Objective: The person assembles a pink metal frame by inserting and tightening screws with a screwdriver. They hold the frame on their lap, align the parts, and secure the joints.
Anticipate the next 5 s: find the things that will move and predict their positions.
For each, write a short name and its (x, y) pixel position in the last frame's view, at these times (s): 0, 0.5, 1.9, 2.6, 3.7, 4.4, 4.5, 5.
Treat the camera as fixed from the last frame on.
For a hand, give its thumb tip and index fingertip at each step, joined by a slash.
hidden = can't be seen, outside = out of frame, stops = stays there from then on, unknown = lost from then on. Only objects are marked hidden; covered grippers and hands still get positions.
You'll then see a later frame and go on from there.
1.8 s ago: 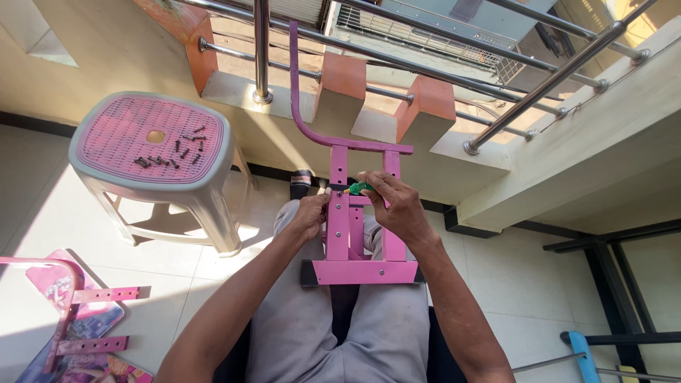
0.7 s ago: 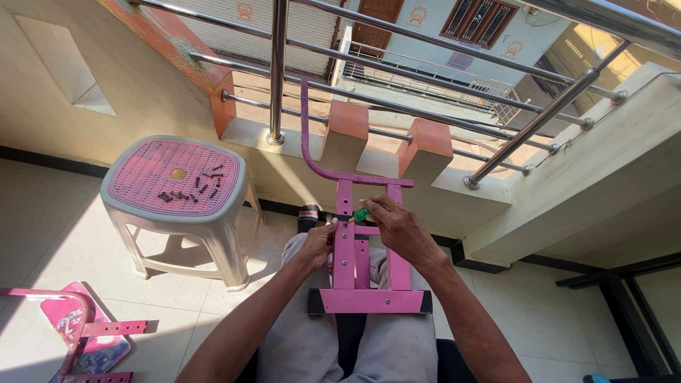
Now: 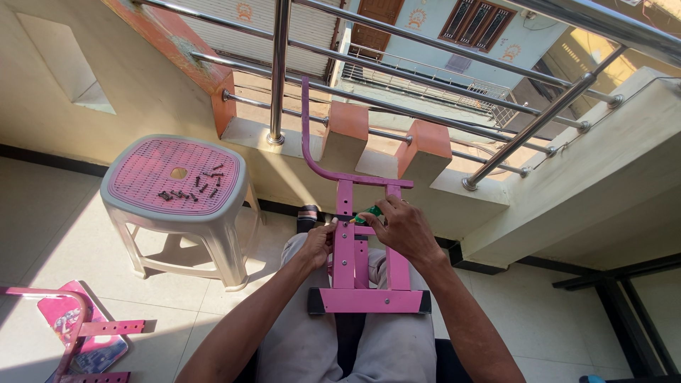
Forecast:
right hand: (362, 218)/(377, 211) (377, 218)/(365, 201) (379, 219)/(373, 203) (370, 221)/(373, 206) (370, 222)/(379, 208) (368, 219)/(372, 203) (372, 220)/(370, 208) (372, 218)/(376, 206)

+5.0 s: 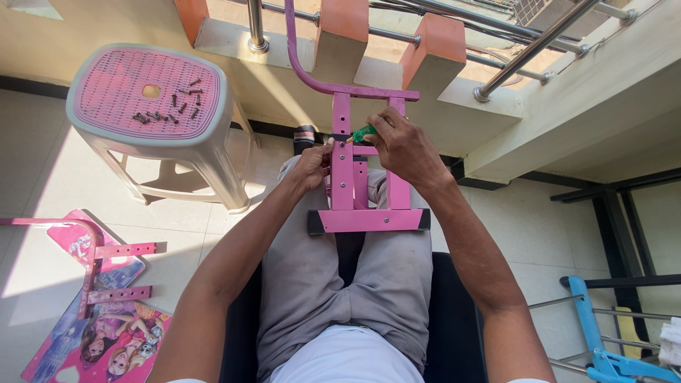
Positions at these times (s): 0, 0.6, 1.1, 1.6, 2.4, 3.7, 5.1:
right hand: (364, 138)/(369, 124) (360, 139)/(363, 125) (358, 135)/(376, 129) (366, 135)/(365, 121) (365, 139)/(363, 129) (348, 132)/(374, 131) (353, 138)/(362, 128)

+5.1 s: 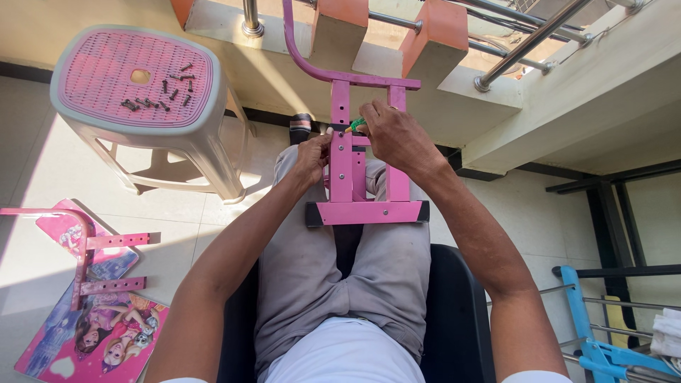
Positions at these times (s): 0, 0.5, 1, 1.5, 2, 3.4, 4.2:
right hand: (357, 129)/(367, 119) (354, 128)/(358, 110) (361, 126)/(368, 116) (375, 124)/(374, 114) (370, 131)/(375, 130) (358, 131)/(375, 116) (364, 116)/(386, 127)

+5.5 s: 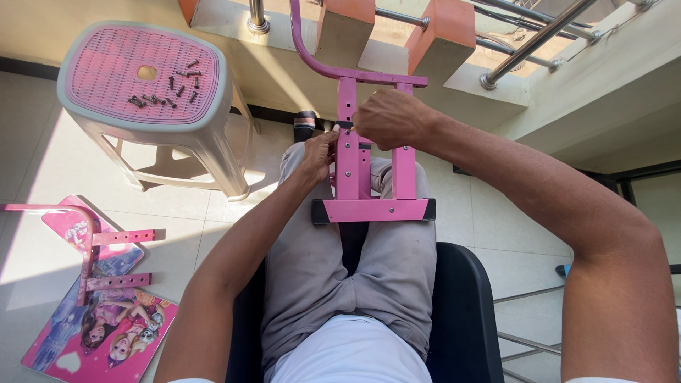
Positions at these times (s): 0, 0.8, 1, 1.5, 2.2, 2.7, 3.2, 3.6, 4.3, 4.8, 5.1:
pink metal frame: (366, 147) (366, 146) (367, 148) (374, 142) (367, 145) (375, 139) (368, 140) (372, 142) (374, 141) (405, 142) (405, 142)
green and yellow screwdriver: (354, 128) (357, 128) (358, 129) (364, 124) (356, 128) (370, 120) (362, 129) (364, 124) (378, 119) (430, 214) (401, 182)
left hand: (339, 127)/(340, 138) (338, 127)/(343, 135) (340, 127)/(342, 137) (339, 128)/(341, 139) (339, 127)/(340, 139) (337, 130)/(342, 136) (340, 129)/(343, 137) (341, 127)/(342, 137) (337, 130)/(337, 139) (445, 227)/(449, 219) (416, 196)/(409, 206)
right hand: (381, 123)/(387, 128) (376, 123)/(387, 122) (386, 131)/(389, 136) (372, 119)/(389, 129) (366, 127)/(374, 126) (371, 116)/(397, 123) (387, 136)/(389, 136) (377, 129)/(388, 130) (395, 134)/(405, 135) (439, 235)/(433, 229) (493, 233)/(485, 230)

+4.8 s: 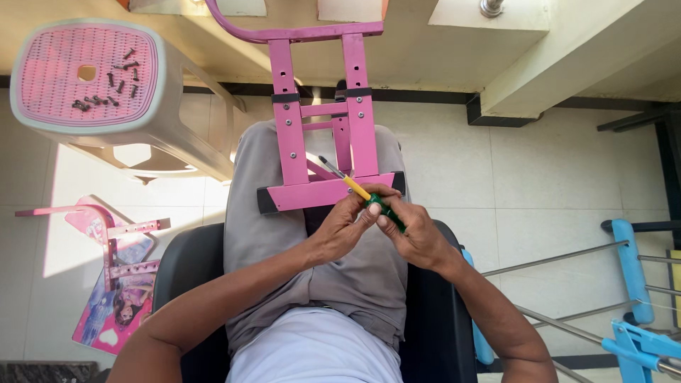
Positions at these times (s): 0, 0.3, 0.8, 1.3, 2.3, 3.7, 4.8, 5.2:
pink metal frame: (325, 111) (325, 111) (313, 102) (309, 103) (326, 117) (315, 114) (316, 124) (303, 153)
green and yellow screwdriver: (364, 194) (340, 156) (335, 165) (324, 166) (341, 174) (462, 194) (445, 202) (448, 199)
left hand: (377, 208)/(390, 195) (357, 170)/(354, 181) (356, 182)/(334, 180) (348, 184)/(334, 179) (362, 191)/(349, 189) (401, 201)/(393, 166) (372, 139)/(350, 134) (371, 170)/(347, 157)
right hand: (374, 218)/(373, 208) (468, 196)/(460, 192) (416, 258)/(435, 267) (407, 251)/(436, 259) (437, 230)/(468, 235) (475, 192)/(463, 192) (452, 186)/(437, 192) (456, 182)/(440, 188)

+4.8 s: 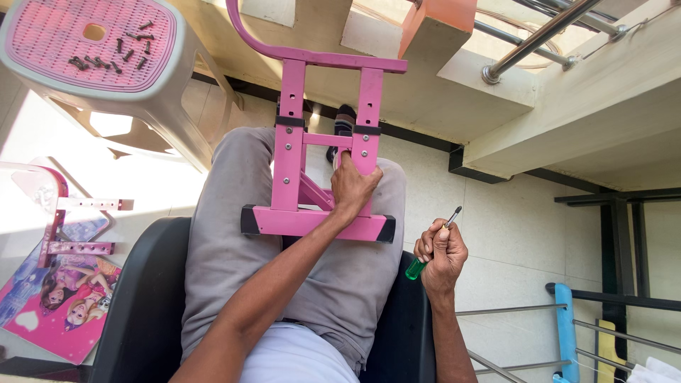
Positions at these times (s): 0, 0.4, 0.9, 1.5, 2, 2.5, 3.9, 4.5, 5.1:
pink metal frame: (328, 141) (314, 166) (310, 183) (252, 179) (321, 190) (346, 216) (355, 185) (358, 157) (358, 139)
green and yellow screwdriver: (434, 244) (437, 242) (439, 242) (445, 247) hidden hidden (451, 230) (452, 194) (442, 176)
left hand: (376, 169)/(355, 159) (372, 198)/(351, 180) (369, 224)/(347, 198) (318, 227)/(297, 205) (264, 261)/(259, 226) (228, 218)/(240, 187) (300, 135)/(291, 133) (302, 129)/(298, 126) (314, 108)/(313, 113)
right hand: (444, 231)/(428, 233) (448, 227)/(432, 230) (452, 228)/(435, 230) (446, 231)/(438, 234) (476, 201)/(466, 189) (486, 253)/(455, 229) (415, 228)/(423, 234) (416, 191)/(424, 204) (407, 174)/(413, 180)

